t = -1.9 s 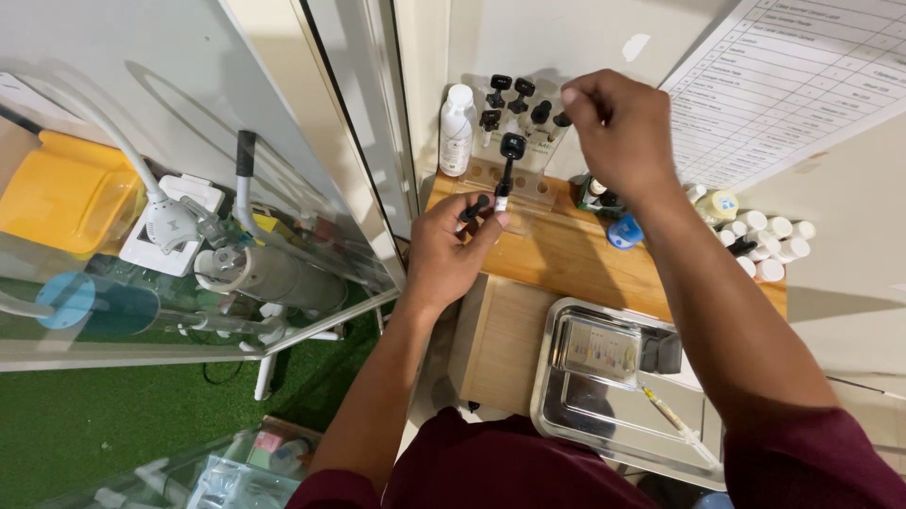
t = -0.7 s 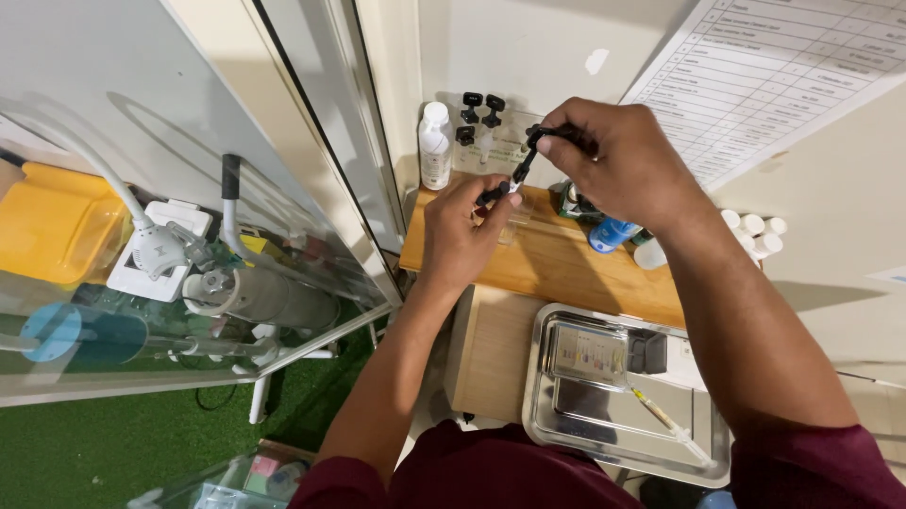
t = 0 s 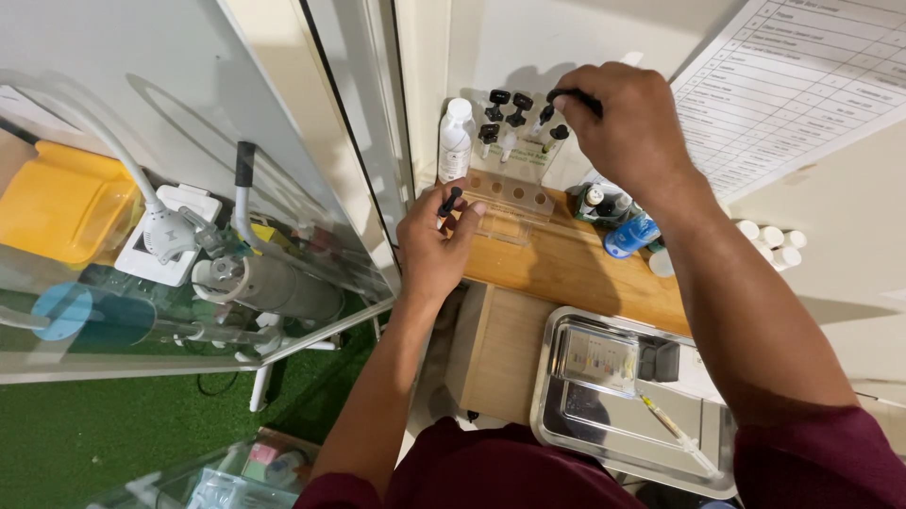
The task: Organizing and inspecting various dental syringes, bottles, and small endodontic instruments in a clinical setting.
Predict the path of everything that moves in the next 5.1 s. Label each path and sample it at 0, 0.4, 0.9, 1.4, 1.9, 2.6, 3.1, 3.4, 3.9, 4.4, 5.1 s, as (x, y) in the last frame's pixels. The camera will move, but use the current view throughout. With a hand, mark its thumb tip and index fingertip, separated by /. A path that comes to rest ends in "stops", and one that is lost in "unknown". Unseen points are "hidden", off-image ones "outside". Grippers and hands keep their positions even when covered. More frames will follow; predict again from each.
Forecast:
black round-plunger syringe with white label: (586, 102) (571, 113) (591, 197) (536, 209) (489, 208) (491, 205) (482, 204) (481, 205) (466, 204) (519, 183) (520, 185)
black round-plunger syringe: (556, 137) (556, 137) (556, 137) (556, 137) (564, 129) (549, 140) (529, 157) stops
short black square-handled syringe: (487, 139) (487, 139) (487, 139) (487, 139) (487, 139) (487, 139) (487, 139) (487, 139) (493, 125) (598, 102) (578, 110)
slim black syringe with orange tip: (449, 204) (449, 208) (466, 220) (501, 236) (464, 234) (466, 231) (457, 232) (456, 234) (445, 234) (493, 208) (493, 210)
left hand: (480, 203)/(465, 181) (479, 211)/(463, 186) (492, 231)/(485, 206) (528, 245)/(520, 234) (492, 238)/(483, 231) (495, 235)/(485, 229) (486, 235)/(477, 228) (485, 236)/(476, 228) (473, 235)/(464, 228) (518, 214)/(508, 207) (519, 213)/(507, 208)
right hand: (559, 99)/(560, 89) (545, 116)/(546, 104) (585, 155)/(581, 131) (583, 150)/(579, 132) (559, 136)/(563, 121) (540, 144)/(545, 130) (534, 153)/(531, 149) (540, 160)/(538, 150) (493, 127)/(501, 127) (629, 82)/(623, 81) (591, 91)/(591, 89)

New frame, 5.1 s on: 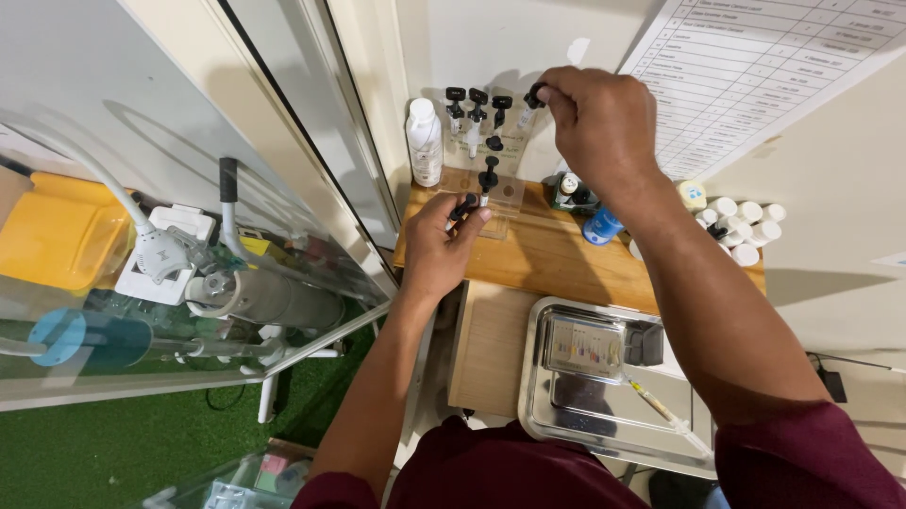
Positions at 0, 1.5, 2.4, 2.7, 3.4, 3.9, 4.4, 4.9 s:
black round-plunger syringe with white label: (487, 182) (495, 167) (458, 125) (459, 126) (454, 127) (451, 137) stops
slim black syringe with orange tip: (463, 209) (471, 193) (392, 206) (391, 208) (399, 208) (415, 202) (458, 182) (541, 162)
left hand: (488, 210)/(477, 206) (497, 196)/(487, 189) (399, 211)/(393, 188) (391, 216)/(398, 195) (402, 215)/(395, 184) (422, 217)/(406, 182) (458, 200)/(427, 155) (518, 197)/(469, 129)
right hand: (542, 85)/(542, 83) (551, 105)/(548, 83) (471, 116)/(462, 103) (474, 120)/(460, 108) (461, 119)/(457, 117) (470, 135)/(453, 133) (490, 151)/(479, 129) (540, 172)/(536, 154)

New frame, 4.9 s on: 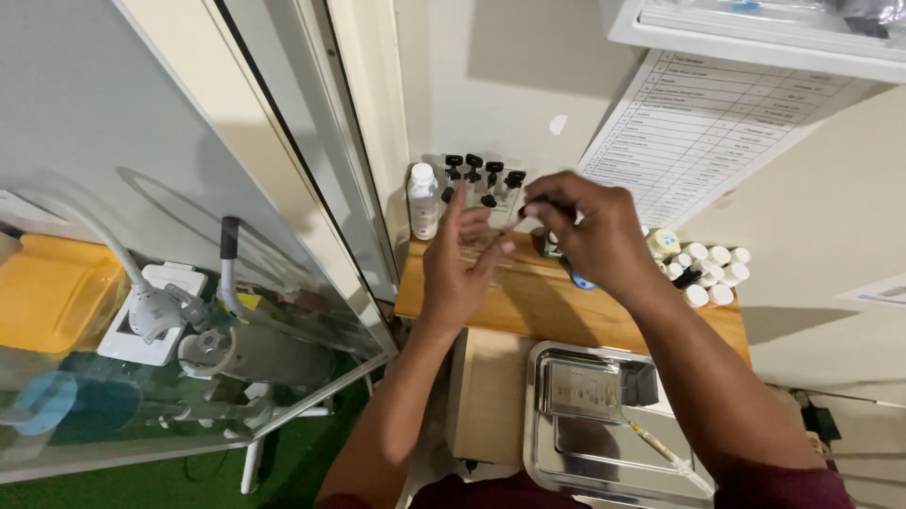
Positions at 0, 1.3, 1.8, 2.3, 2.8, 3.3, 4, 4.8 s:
slim black syringe with orange tip: (527, 211) (516, 197) (514, 199) (505, 195) stops
yellow syringe with white plunger: (667, 454) (667, 454) (667, 454) (667, 454) (669, 438) (718, 424) (753, 367) (753, 372)
left hand: (508, 242)/(463, 184) (444, 268)/(427, 243) (441, 272)/(425, 247) (553, 349)/(551, 333) (647, 411)/(654, 399) (689, 411)/(681, 393) (714, 383)/(720, 375) (715, 404)/(715, 384)
right hand: (526, 220)/(522, 205) (510, 199)/(516, 192) (516, 203)/(517, 182) (619, 288)/(629, 277) (677, 468)/(675, 447) (730, 444)/(734, 423) (759, 363)/(740, 340) (744, 360)/(746, 352)

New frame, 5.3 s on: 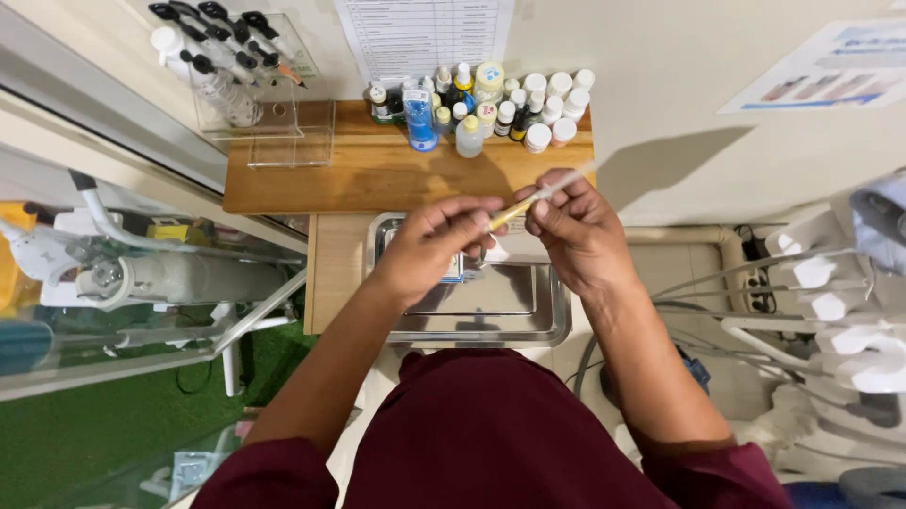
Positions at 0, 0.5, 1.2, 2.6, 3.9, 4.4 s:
yellow syringe with white plunger: (535, 199) (526, 202) (525, 210) (525, 211) (515, 213) (506, 213)
left hand: (481, 218)/(499, 206) (471, 215)/(475, 195) (467, 219)/(471, 199) (465, 223)/(469, 205) (455, 225)/(456, 213) (445, 220)/(445, 215)
right hand: (538, 207)/(538, 182) (536, 210)/(543, 196) (548, 218)/(555, 201) (542, 222)/(543, 203) (533, 210)/(532, 217) (522, 205)/(522, 215)

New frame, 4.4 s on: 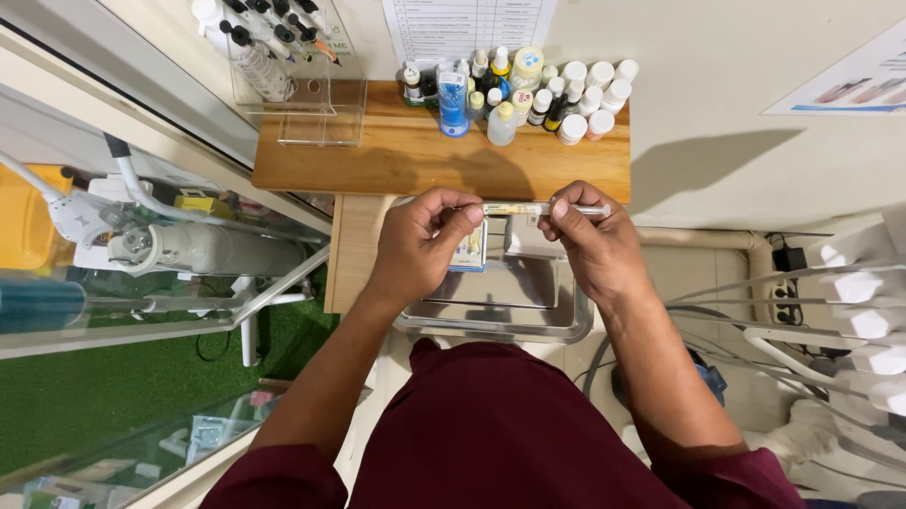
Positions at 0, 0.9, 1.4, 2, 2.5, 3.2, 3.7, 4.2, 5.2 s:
yellow syringe with white plunger: (538, 209) (483, 174) (282, 25) (218, 22) (229, 35) (263, 42) stops
left hand: (478, 214)/(477, 208) (433, 210)/(428, 197) (302, 162)/(287, 139) (288, 193)/(279, 178) (284, 197)/(277, 184) (292, 200)/(286, 186) (435, 278)/(439, 231) (455, 281)/(461, 227) (499, 238)/(496, 231)
right hand: (558, 204)/(557, 213) (493, 170)/(496, 159) (264, 40)/(258, 34) (206, 31)/(201, 18) (219, 41)/(217, 27) (270, 64)/(264, 48) (517, 195)/(528, 175) (558, 265)/(573, 209) (557, 282)/(594, 225)

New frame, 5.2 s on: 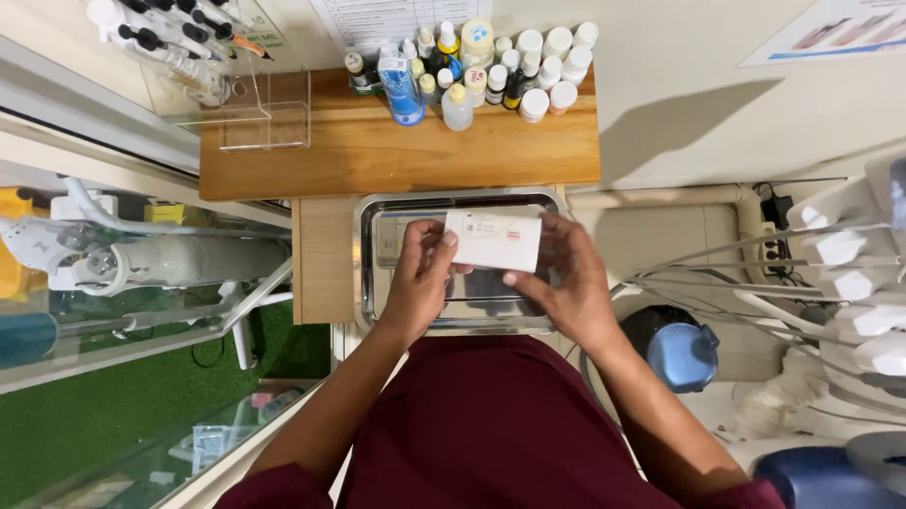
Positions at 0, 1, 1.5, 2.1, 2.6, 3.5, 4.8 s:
white printed box sleeve: (493, 240) (480, 263) (463, 262) (443, 289) (461, 284) (468, 276) (477, 303)
small container with white footed base: hidden hidden hidden (423, 288) (505, 289) (523, 280) (496, 181)
left hand: (450, 237)/(448, 229) (451, 248)/(440, 246) (441, 249)/(427, 246) (414, 289)/(465, 242) (431, 277)/(476, 245) (428, 247)/(464, 245) (414, 288)/(420, 265)
right hand: (508, 279)/(542, 217) (495, 304)/(510, 246) (479, 294)/(485, 239) (460, 319)/(457, 253) (476, 314)/(461, 249) (510, 311)/(512, 252) (516, 215)/(522, 155)

